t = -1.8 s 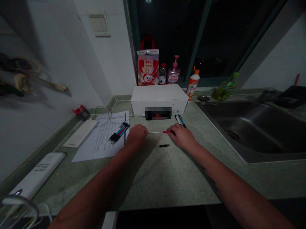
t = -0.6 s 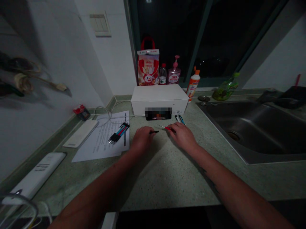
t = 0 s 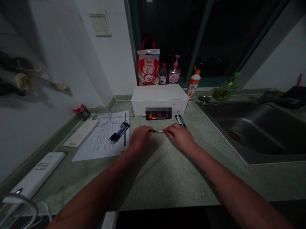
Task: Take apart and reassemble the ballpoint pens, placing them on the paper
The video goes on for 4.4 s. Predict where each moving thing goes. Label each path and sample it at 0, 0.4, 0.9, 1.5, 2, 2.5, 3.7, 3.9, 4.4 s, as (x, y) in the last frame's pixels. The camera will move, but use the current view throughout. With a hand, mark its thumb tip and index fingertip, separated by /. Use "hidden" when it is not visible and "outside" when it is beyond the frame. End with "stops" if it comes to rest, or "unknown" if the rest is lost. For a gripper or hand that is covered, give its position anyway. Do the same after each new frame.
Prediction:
left hand: (152, 132)/(154, 132) (155, 134)/(156, 135) (154, 131)/(154, 129) (154, 133)/(154, 132) (153, 131)/(154, 132) (153, 130)/(153, 130) (153, 130)/(153, 130) (154, 132)/(154, 132) (164, 144)/(160, 143)
right hand: (166, 133)/(164, 132) (163, 135)/(160, 134) (164, 133)/(160, 134) (163, 133)/(162, 135) (163, 133)/(162, 136) (164, 132)/(162, 135) (163, 133)/(162, 136) (163, 133)/(162, 137) (168, 125)/(170, 118)

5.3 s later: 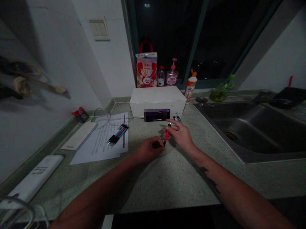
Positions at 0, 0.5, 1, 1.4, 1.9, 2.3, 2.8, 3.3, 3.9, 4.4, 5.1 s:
red ballpoint pen: (166, 135) (169, 123) (184, 124) stops
blue ballpoint pen: (120, 132) (120, 132) (120, 132) (124, 131) (143, 136) (156, 136) (159, 132) (159, 134) (159, 135) stops
left hand: (164, 149)/(162, 148) (160, 141)/(160, 140) (145, 131)/(145, 128) (125, 130)/(125, 130) (141, 135)/(143, 136) (154, 139)/(155, 136) (151, 133)/(154, 135) (153, 135)/(155, 134) (154, 136)/(156, 134) stops
right hand: (165, 126)/(165, 120) (167, 126)/(166, 124) (183, 124)/(185, 124) (181, 124)/(182, 123) (162, 134)/(160, 132) (161, 135)/(160, 138) (163, 131)/(164, 130) (163, 131)/(164, 135) (162, 133)/(162, 137) (162, 135)/(161, 138) (161, 138)/(159, 139)

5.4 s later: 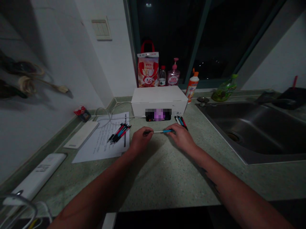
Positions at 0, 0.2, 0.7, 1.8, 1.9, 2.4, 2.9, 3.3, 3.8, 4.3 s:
blue ballpoint pen: (168, 131) (173, 126) (163, 133) (162, 137) stops
black pen grip section: (148, 132) (147, 130) (156, 150) (156, 150) (156, 150) (157, 151) (155, 143) (154, 138) (155, 139) (159, 142)
thin white ink refill: (158, 132) (156, 126) (166, 149) (166, 149) (166, 149) (166, 150) (163, 143) (161, 137) stops
left hand: (152, 133)/(153, 132) (150, 131)/(151, 129) (158, 138)/(158, 133) (154, 139)/(156, 139) (154, 139)/(156, 140) (161, 152)/(159, 151) (158, 142)/(159, 141) (155, 140)/(157, 136) (155, 137)/(156, 138) (155, 138)/(156, 139)
right hand: (168, 132)/(166, 131) (173, 127)/(170, 125) (165, 133)/(162, 132) (164, 137)/(163, 134) (165, 137)/(164, 136) (172, 126)/(170, 126) (162, 140)/(161, 141) (166, 137)/(164, 138) stops

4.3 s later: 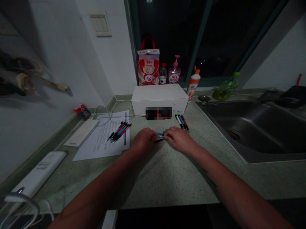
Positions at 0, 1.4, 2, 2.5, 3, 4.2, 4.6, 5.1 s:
black pen grip section: (159, 141) (164, 140) (165, 135) (163, 134) (164, 133) (164, 138) (164, 134) (163, 133)
right hand: (166, 136)/(165, 138) (163, 142)/(162, 141) (162, 137)/(161, 135) (160, 135)/(161, 134) (162, 134)/(160, 133) (162, 141)/(162, 139) (162, 137)/(161, 136) (161, 136)/(161, 133)

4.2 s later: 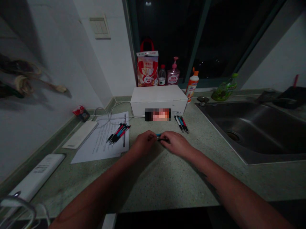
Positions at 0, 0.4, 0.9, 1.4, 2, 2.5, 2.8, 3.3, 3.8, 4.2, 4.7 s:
black pen grip section: (164, 140) (164, 135) (163, 135) (162, 133) (162, 133) (160, 135) (163, 145) stops
right hand: (162, 142)/(161, 141) (161, 138)/(161, 137) (161, 137)/(160, 135) (162, 135)/(161, 134) (162, 135)/(161, 134) (162, 134)/(163, 140) (164, 137)/(164, 138) (166, 138)/(166, 140) (165, 138)/(166, 141) (164, 135)/(163, 133) (166, 136)/(165, 136)

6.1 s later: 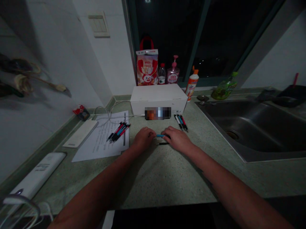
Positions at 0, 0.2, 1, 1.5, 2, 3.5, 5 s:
blue ballpoint pen: (161, 135) (162, 136) (169, 131) (165, 134) (168, 128) (162, 134) (161, 133)
black pen grip section: (163, 144) (163, 144) (163, 144) (163, 144) (165, 143) (156, 134) (156, 133)
thin white ink refill: (160, 139) (159, 139) (157, 131) (157, 134) hidden hidden hidden
left hand: (154, 135)/(155, 136) (154, 135)/(156, 136) (148, 132)/(149, 134) (152, 134)/(152, 135) (162, 143)/(161, 138) (155, 134)/(156, 135) (154, 132)/(153, 131)
right hand: (164, 137)/(162, 136) (163, 137)/(161, 136) (170, 132)/(169, 131) (166, 135)/(165, 134) (167, 130)/(164, 125) (163, 135)/(160, 135) (163, 133)/(160, 133)

